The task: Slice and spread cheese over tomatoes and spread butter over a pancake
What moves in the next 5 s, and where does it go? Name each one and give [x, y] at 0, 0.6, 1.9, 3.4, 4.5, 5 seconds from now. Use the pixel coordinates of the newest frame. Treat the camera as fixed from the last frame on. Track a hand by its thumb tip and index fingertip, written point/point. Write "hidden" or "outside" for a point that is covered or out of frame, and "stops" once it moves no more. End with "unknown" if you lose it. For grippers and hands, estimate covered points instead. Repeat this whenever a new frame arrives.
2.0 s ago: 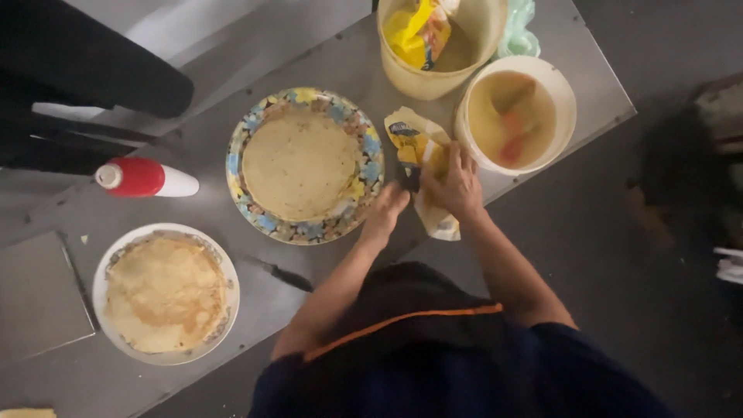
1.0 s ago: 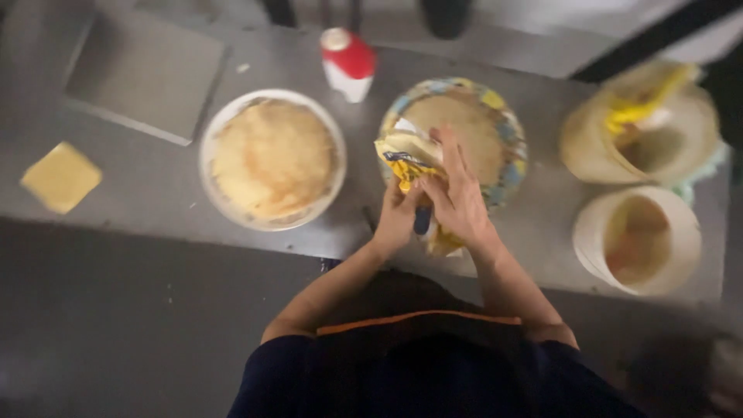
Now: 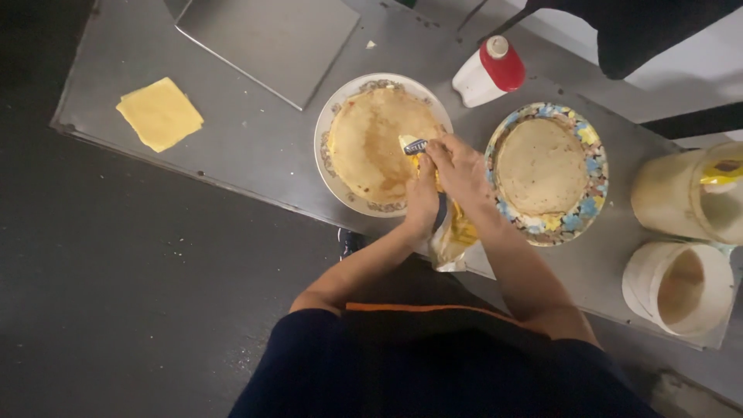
yellow and blue mayonnaise pouch: [442, 200] [440, 194] [442, 193] [441, 191] [436, 177] [434, 164]
left hand: [424, 151]/[439, 159] [405, 131]/[425, 140] [412, 134]/[431, 152] [409, 146]/[422, 149] [457, 187]/[439, 152] [446, 159]/[433, 146]
right hand: [429, 145]/[431, 143] [424, 140]/[425, 134] [413, 141]/[409, 135] [410, 146]/[405, 139] [424, 137]/[430, 120] [443, 156]/[460, 154]

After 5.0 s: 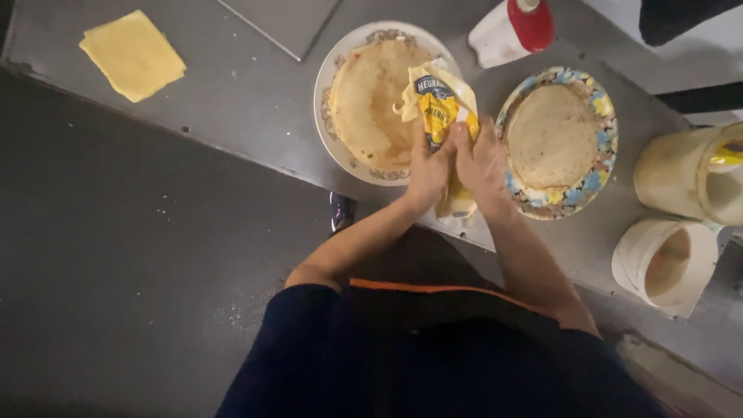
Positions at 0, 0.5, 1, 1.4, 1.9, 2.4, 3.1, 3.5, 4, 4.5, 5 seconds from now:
yellow and blue mayonnaise pouch: [447, 134] [443, 138] [457, 164] [454, 162] [451, 159] [453, 163] [454, 164] [454, 162] [453, 162] [454, 164] [450, 167]
left hand: [463, 129]/[448, 114] [445, 145]/[445, 132] [439, 117]/[441, 123] [436, 123]/[452, 130] [438, 125]/[447, 123] [423, 100]/[447, 112] [428, 105]/[450, 122] [429, 103]/[447, 122] [416, 104]/[436, 108] [421, 113]/[438, 128] [427, 125]/[434, 131]
right hand: [457, 125]/[473, 124] [451, 133]/[462, 134] [443, 131]/[454, 105] [441, 113]/[449, 114] [444, 111]/[445, 98] [437, 109]/[439, 99] [433, 115]/[434, 105] [439, 105]/[440, 101] [423, 112]/[422, 104] [423, 125]/[422, 113] [425, 127]/[431, 115]

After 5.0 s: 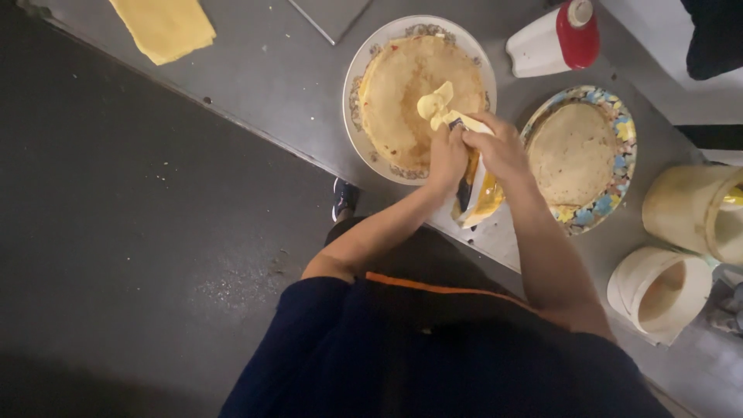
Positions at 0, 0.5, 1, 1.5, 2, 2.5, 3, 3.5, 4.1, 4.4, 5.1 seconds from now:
yellow and blue mayonnaise pouch: [476, 173] [524, 171] outside outside [742, 222] hidden hidden hidden hidden hidden hidden
black-handled knife: hidden [483, 198] [483, 198] [483, 198] [483, 198] [485, 207] [513, 201] [480, 126] [495, 106] [502, 108] [451, 84]
white plate with stacked pancakes: [419, 100] [419, 100] [419, 100] [419, 100] [419, 100] [419, 100] [419, 100] [433, 103] [444, 109] [451, 107] [438, 98]
left hand: [458, 126]/[463, 133] [521, 211]/[520, 185] [722, 297]/[739, 268] [660, 250]/[650, 248] [571, 237]/[564, 236] [448, 206]/[445, 199] [353, 166]/[351, 164] [348, 108]/[341, 103] [368, 141]/[360, 140] [383, 145]/[373, 138] [361, 109]/[354, 105]
right hand: [460, 130]/[465, 117] [522, 180]/[534, 172] outside outside outside [482, 217]/[501, 202] [503, 221]/[493, 226] [500, 133]/[499, 124] [512, 119]/[512, 113] [506, 128]/[511, 119] [459, 107]/[459, 100]

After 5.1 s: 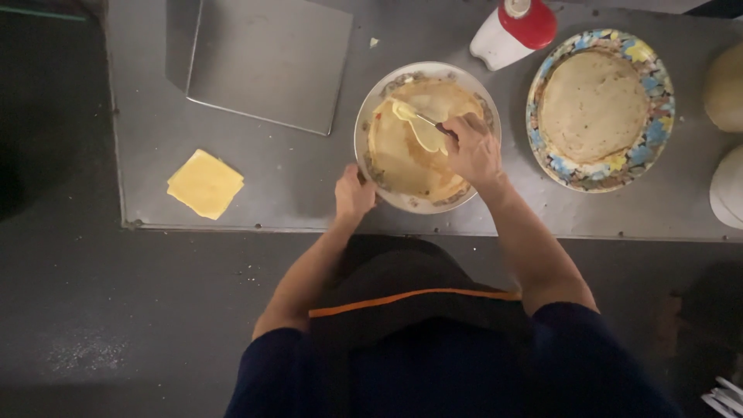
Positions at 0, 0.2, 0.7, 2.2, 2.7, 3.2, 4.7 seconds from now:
black-handled knife: [432, 122] [425, 122] [421, 139] [413, 115] [411, 144] [454, 118] [435, 99]
white plate with stacked pancakes: [427, 137] [425, 139] [425, 133] [412, 136] stops
left hand: [370, 176]/[363, 174] [358, 166]/[355, 161] [349, 131]/[345, 122] [357, 179]/[353, 176] [381, 194]/[371, 193] [349, 164]/[344, 157] [386, 200]/[379, 194]
right hand: [448, 135]/[445, 131] [444, 133]/[440, 129] [436, 148]/[431, 143] [432, 118]/[428, 114] [432, 142]/[426, 139] [466, 123]/[463, 118] [454, 108]/[452, 106]

